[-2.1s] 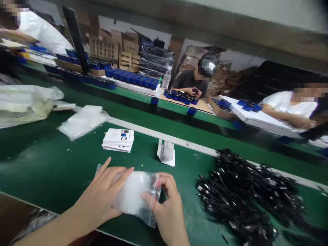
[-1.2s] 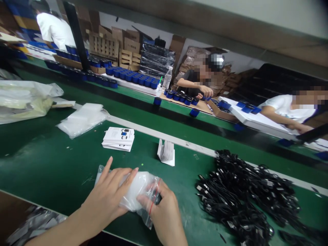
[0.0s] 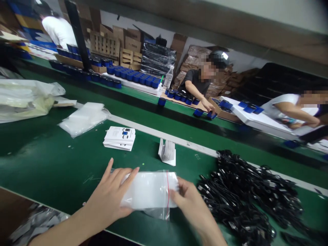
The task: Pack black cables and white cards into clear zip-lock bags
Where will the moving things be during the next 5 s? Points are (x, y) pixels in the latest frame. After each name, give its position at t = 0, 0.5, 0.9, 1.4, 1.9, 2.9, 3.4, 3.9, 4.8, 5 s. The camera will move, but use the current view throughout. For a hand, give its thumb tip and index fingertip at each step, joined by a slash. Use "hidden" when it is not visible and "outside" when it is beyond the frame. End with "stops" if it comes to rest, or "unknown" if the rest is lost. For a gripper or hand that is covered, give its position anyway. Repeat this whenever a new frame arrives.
large clear zip bag with red strip: (137, 192) (115, 170) (101, 143) (86, 114) stops
stack of small clear zip bags: (154, 190) (160, 193) (164, 195) (155, 201) (158, 198) (166, 189) stops
small clear zip bag: hidden hidden hidden hidden (150, 205) (144, 189) (148, 192) (149, 195) (143, 197) (144, 197)
left hand: (130, 201)/(138, 172) (97, 178)/(105, 152) unknown

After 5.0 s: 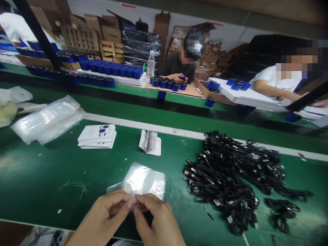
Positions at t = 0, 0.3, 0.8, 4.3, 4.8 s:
small clear zip bag: (121, 195) (119, 195) (121, 191) (117, 192) (124, 188)
white printed card: hidden hidden hidden (117, 191) (124, 186)
left hand: (136, 200)/(136, 211) (132, 205)/(129, 217) (129, 206)/(124, 224) unknown
right hand: (138, 209)/(127, 203) (139, 207)/(131, 215) (131, 206)/(131, 215) (137, 202)/(131, 192) (201, 188)/(193, 176)

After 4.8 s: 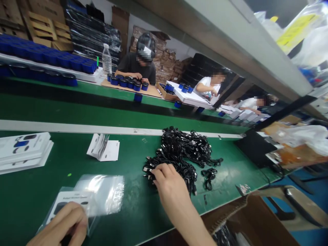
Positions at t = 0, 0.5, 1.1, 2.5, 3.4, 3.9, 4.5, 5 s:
small clear zip bag: (60, 216) (73, 208) (70, 208) (80, 210) (75, 232) (83, 234) (85, 231) (96, 222)
white printed card: (60, 213) (72, 204) (71, 206) (77, 209) (66, 233) (82, 237) (84, 235) (97, 224)
coiled black cable: hidden (151, 177) (115, 208) (83, 206) (68, 232) (81, 233) (84, 233) (92, 226)
right hand: (156, 181)/(149, 172) (157, 180)/(148, 174) (123, 193)/(127, 184) (102, 209)/(97, 209) (97, 220)/(83, 239) (105, 211)/(105, 214) (109, 205)/(108, 217) (90, 224)/(95, 211)

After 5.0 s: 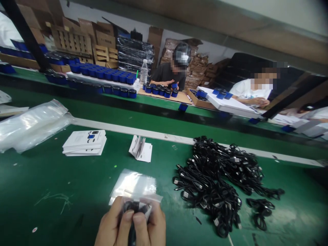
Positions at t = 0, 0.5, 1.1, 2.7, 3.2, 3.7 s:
small clear zip bag: (136, 213) (137, 215) (134, 222) hidden hidden hidden
white printed card: (137, 215) (137, 220) (134, 226) hidden hidden hidden
coiled black cable: (134, 215) (134, 216) (134, 225) hidden hidden hidden
right hand: (133, 214)/(135, 203) (143, 199)/(140, 208) (143, 203)/(138, 218) (142, 208)/(146, 191) (133, 205)/(133, 217) (129, 213)/(129, 222)

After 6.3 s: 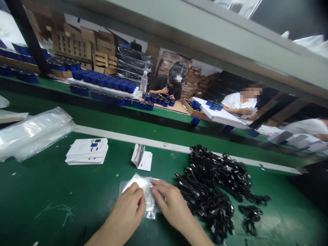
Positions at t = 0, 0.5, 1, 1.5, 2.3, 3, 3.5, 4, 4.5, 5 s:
small clear zip bag: (132, 191) (133, 189) (135, 184) (130, 180) (137, 193) (136, 197) (133, 194) (136, 194) (138, 192) (143, 197)
white printed card: hidden (147, 158) (148, 218) (147, 210) (161, 209) (136, 197) (133, 193) (135, 192) (137, 188) (141, 194)
coiled black cable: hidden hidden hidden hidden hidden hidden (191, 182) (151, 206) (154, 212) (147, 200)
left hand: (141, 195)/(141, 209) (141, 193)/(140, 206) (139, 184)/(134, 198) (133, 181)/(129, 193) (149, 202)/(148, 204) unknown
right hand: (152, 187)/(147, 189) (141, 157)/(141, 158) (160, 219)/(162, 228) (151, 212)/(149, 226) (169, 215)/(163, 225) (147, 212)/(145, 208) (192, 184)/(190, 182) (155, 213)/(147, 217) (156, 230)/(145, 212) (155, 211)/(155, 208)

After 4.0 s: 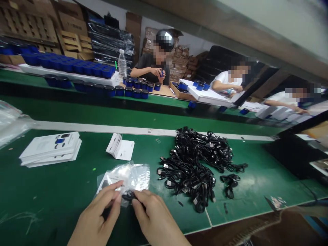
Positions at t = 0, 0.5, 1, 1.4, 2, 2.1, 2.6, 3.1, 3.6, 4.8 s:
small clear zip bag: (113, 187) (115, 184) (119, 189) (115, 206) (117, 210) (117, 210) (119, 212) (120, 217) (121, 225) (113, 239)
white printed card: (111, 185) (113, 181) (117, 187) (111, 206) (116, 214) (117, 214) (120, 214) (119, 222) (121, 229) (113, 243)
coiled black cable: (129, 196) (129, 202) (123, 191) (111, 206) (112, 211) (113, 212) (115, 211) (118, 218) (121, 227) (113, 239)
left hand: (120, 198)/(123, 192) (122, 205)/(123, 210) (125, 207)/(128, 209) (121, 206)/(121, 187) (115, 188)/(113, 197) (114, 190)/(113, 201) (106, 188)/(111, 198) (116, 191)/(117, 201) (123, 201)/(120, 218) (111, 219)/(109, 235)
right hand: (134, 202)/(125, 207) (131, 219)/(117, 205) (133, 200)/(133, 197) (130, 200)/(126, 203) (134, 193)/(135, 207) (134, 194)/(136, 209) (113, 211)/(119, 198) (127, 196)/(123, 204) (127, 200)/(130, 217) (120, 219)/(116, 231)

